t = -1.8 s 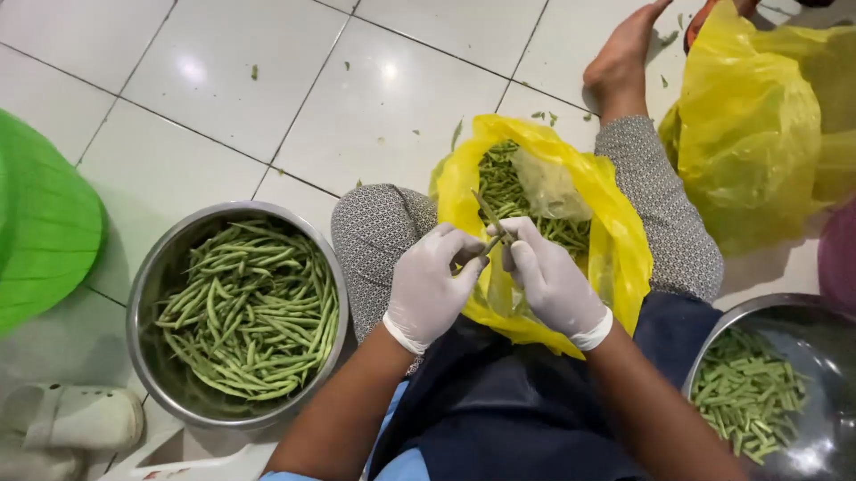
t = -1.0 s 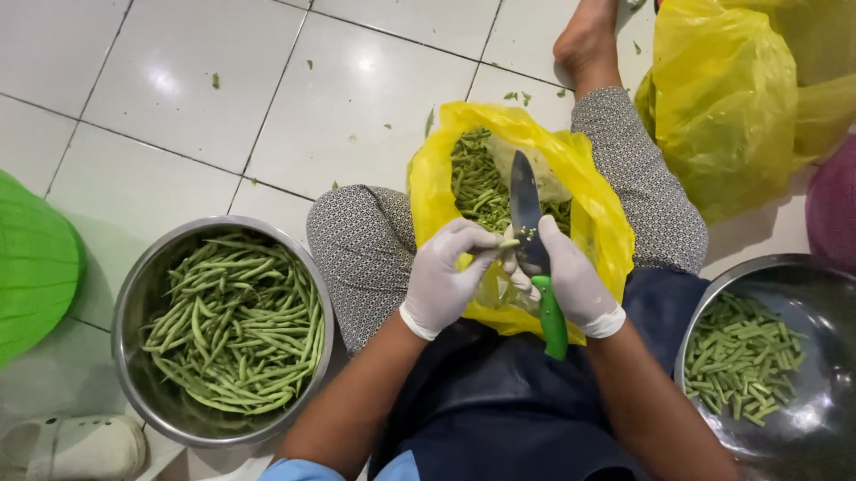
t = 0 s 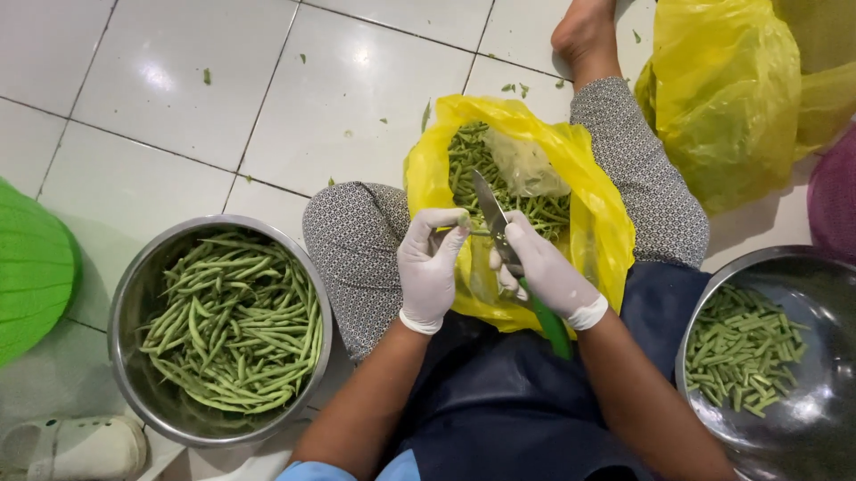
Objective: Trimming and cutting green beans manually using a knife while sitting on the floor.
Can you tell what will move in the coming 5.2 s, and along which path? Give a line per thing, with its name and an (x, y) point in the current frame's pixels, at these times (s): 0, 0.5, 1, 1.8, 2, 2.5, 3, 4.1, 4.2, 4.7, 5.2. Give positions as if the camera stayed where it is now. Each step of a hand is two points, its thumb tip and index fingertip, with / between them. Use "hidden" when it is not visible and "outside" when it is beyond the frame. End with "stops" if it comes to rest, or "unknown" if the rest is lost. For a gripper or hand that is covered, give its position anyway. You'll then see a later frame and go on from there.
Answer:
green-handled knife: (512, 259) (523, 255) (492, 253) (524, 202) (525, 217) (515, 251) (479, 248) (522, 258) (526, 256) (515, 269) (511, 265)
bunch of green beans: (463, 227) (470, 232) (469, 228) (396, 261) (308, 279) (227, 285) (331, 252) (469, 248) (463, 245) (432, 216) (445, 225)
left hand: (468, 224)/(463, 216) (462, 223)/(467, 226) (480, 245)/(477, 219) (415, 279)/(424, 266) (314, 276)/(327, 265) (237, 294)/(228, 284) (357, 240)/(350, 231) (491, 254)/(485, 246) (482, 244)/(482, 238) (434, 207)/(438, 207) (435, 217)/(442, 214)
right hand: (512, 228)/(489, 235) (525, 231)/(499, 218) (488, 255)/(483, 254) (534, 206)/(520, 211) (528, 220)/(521, 217) (510, 230)/(493, 226) (486, 248)/(471, 210) (523, 229)/(501, 214) (524, 226)/(497, 213) (513, 222)/(476, 227) (511, 217)/(485, 273)

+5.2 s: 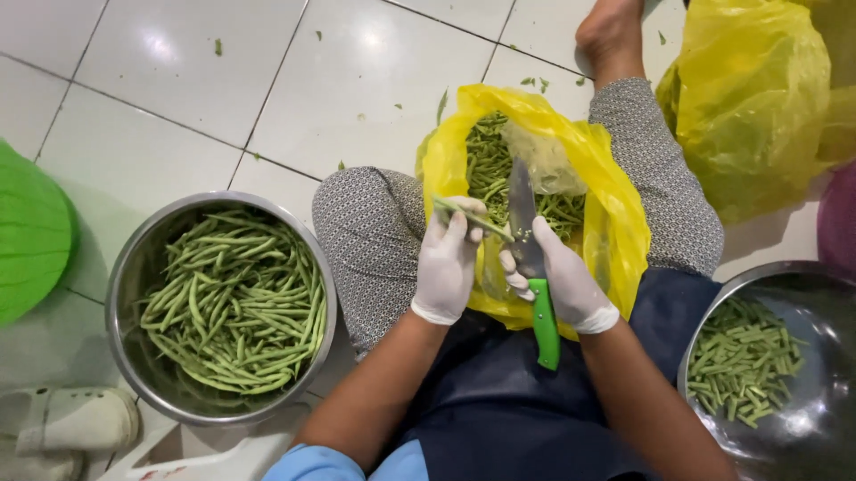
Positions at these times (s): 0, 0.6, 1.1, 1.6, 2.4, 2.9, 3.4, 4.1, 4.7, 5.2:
green-handled knife: (532, 263) (526, 238) (534, 258) (541, 271) (506, 247) (544, 250) (555, 253) (549, 258) (534, 265) (498, 253)
bunch of green beans: (468, 218) (440, 249) (233, 249) (238, 247) (422, 235) (478, 239) (480, 218) (443, 207) (483, 227) (474, 232)
left hand: (458, 209)/(466, 206) (436, 237)/(449, 235) (246, 252)/(246, 258) (242, 254)/(238, 251) (440, 251)/(429, 244) (491, 255)/(477, 250) (505, 218)/(508, 209) (454, 192)/(458, 195) (504, 220)/(510, 217) (475, 216)/(486, 207)
right hand: (536, 214)/(505, 269) (530, 226)/(509, 234) (525, 234)/(506, 224) (530, 241)/(506, 228) (514, 229)/(479, 202) (553, 223)/(520, 223) (558, 219)/(527, 225) (552, 216)/(527, 196) (538, 222)/(497, 246) (501, 257)/(495, 262)

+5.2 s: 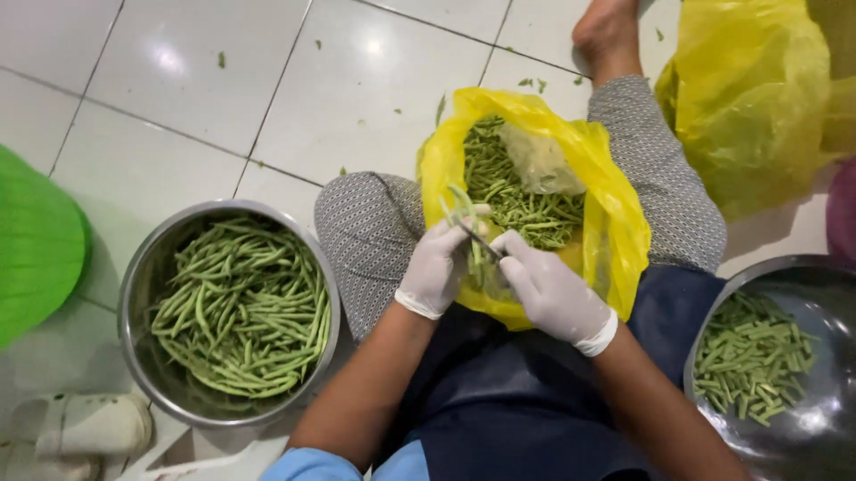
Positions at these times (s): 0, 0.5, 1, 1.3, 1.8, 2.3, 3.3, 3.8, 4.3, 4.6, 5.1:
green-handled knife: (495, 254) (548, 220) (546, 238) (546, 251) (536, 269) (494, 243) (527, 244) (543, 275) (546, 270) (569, 262) (558, 266)
bunch of green beans: (472, 234) (404, 256) (210, 284) (212, 259) (209, 303) (432, 251) (492, 268) (489, 273) (460, 256) (287, 241) (220, 266)
left hand: (472, 218)/(483, 208) (411, 257)/(433, 244) (232, 279)/(228, 277) (225, 275)/(219, 268) (236, 306)/(234, 298) (438, 260)/(438, 253) (476, 253)/(481, 259) (489, 265)/(490, 263) (483, 249)/(484, 229) (287, 243)/(286, 241) (224, 286)/(224, 269)
right hand: (498, 257)/(492, 262) (556, 208)/(542, 211) (539, 229)/(532, 226) (536, 235)/(528, 259) (527, 233)/(500, 228) (506, 240)/(470, 230) (529, 237)/(514, 261) (543, 227)/(516, 278) (547, 229)/(524, 247) (576, 222)/(541, 216) (562, 224)/(525, 225)

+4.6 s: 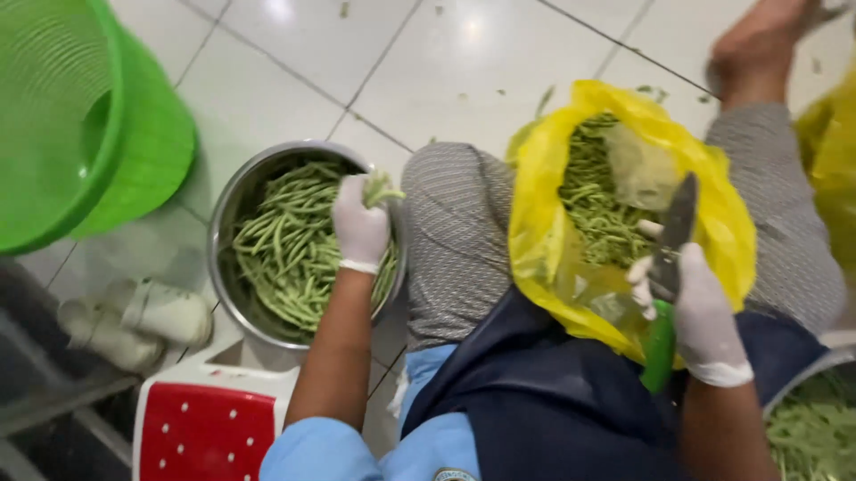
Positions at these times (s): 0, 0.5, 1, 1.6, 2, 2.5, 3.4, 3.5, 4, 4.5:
green-handled knife: (666, 281) (653, 282) (571, 247) (616, 267) (635, 272) (619, 273) (629, 285) (610, 291) (604, 283) (641, 276)
bunch of green beans: (379, 191) (307, 201) (495, 216) (554, 255) (527, 203) (511, 195) (529, 220) (530, 225) (491, 253) (309, 241)
left hand: (379, 193)/(378, 191) (306, 220)/(310, 204) (522, 229)/(519, 217) (567, 257)/(570, 255) (538, 193)/(550, 196) (520, 181)/(538, 182) (540, 203)/(548, 203) (544, 209)/(554, 209) (509, 239)/(524, 236) (329, 237)/(332, 244)
right hand: (690, 240)/(645, 227) (674, 238)/(625, 232) (585, 246)/(553, 200) (625, 235)/(585, 233) (653, 229)/(613, 214) (631, 239)/(594, 214) (642, 237)/(587, 285) (613, 267)/(572, 263) (607, 257)/(578, 259) (641, 238)/(617, 225)

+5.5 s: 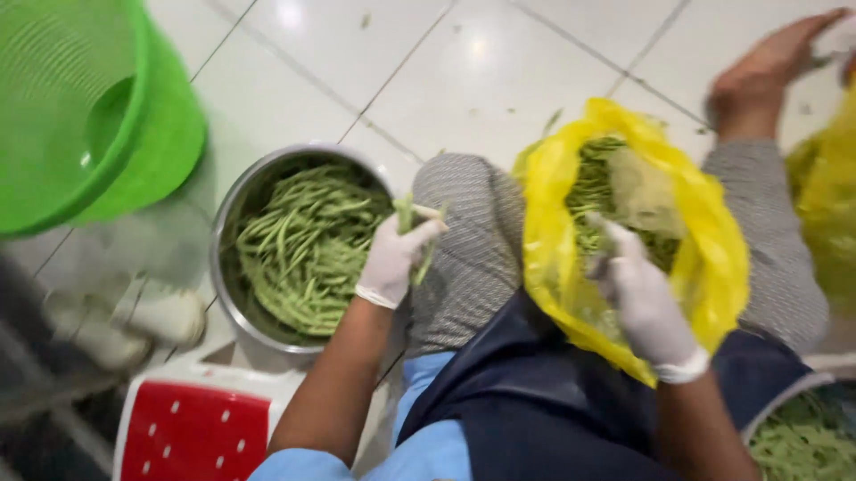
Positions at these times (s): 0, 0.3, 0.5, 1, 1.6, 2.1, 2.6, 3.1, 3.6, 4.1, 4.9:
green-handled knife: (606, 254) (600, 250) (611, 256) (632, 283) (652, 290) (639, 288) (608, 302) (637, 288) (640, 284) (648, 287) (608, 261)
bunch of green beans: (413, 231) (522, 224) (555, 231) (579, 254) (562, 211) (573, 235) (529, 276) (406, 273) (272, 220) (247, 250) (487, 230)
left hand: (442, 226)/(438, 223) (563, 243)/(556, 235) (595, 251)/(586, 244) (595, 270)/(588, 261) (568, 189)/(579, 191) (587, 215)/(598, 215) (550, 269)/(567, 265) (419, 266)/(432, 269) (284, 229)/(269, 229) (250, 271)/(240, 248) (501, 248)/(495, 236)
right hand: (618, 257)/(596, 217) (598, 259)/(582, 208) (611, 258)/(591, 231) (645, 255)/(614, 240) (671, 251)/(641, 233) (656, 248)/(632, 230) (612, 285)/(597, 298) (645, 265)/(631, 271) (639, 267)/(618, 253) (646, 270)/(624, 260) (616, 258)/(599, 203)

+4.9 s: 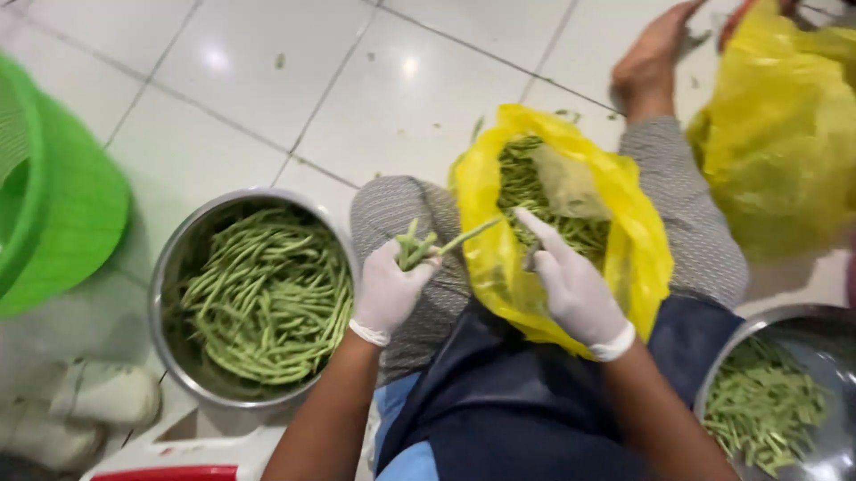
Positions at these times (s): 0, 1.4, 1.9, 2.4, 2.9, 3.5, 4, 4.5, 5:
green-handled knife: (534, 257) (591, 275) (593, 273) (586, 260) (584, 257) (661, 239) (629, 240) (691, 329) (815, 422)
bunch of green beans: (423, 246) (483, 202) (518, 219) (519, 232) (512, 248) (440, 258) (486, 252) (632, 274) (795, 364)
left hand: (439, 261)/(431, 251) (503, 188)/(512, 181) (542, 212)/(551, 204) (534, 217)/(544, 211) (543, 251)/(540, 245) (472, 258)/(469, 261) (515, 257)/(515, 247) (669, 296)/(665, 286) (829, 395)/(809, 384)
right hand: (540, 252)/(515, 203) (595, 237)/(573, 229) (608, 232)/(564, 270) (599, 245)/(574, 249) (582, 259)/(576, 240) (678, 225)/(645, 218) (632, 243)/(607, 221) (680, 314)/(692, 272) (815, 399)/(839, 374)

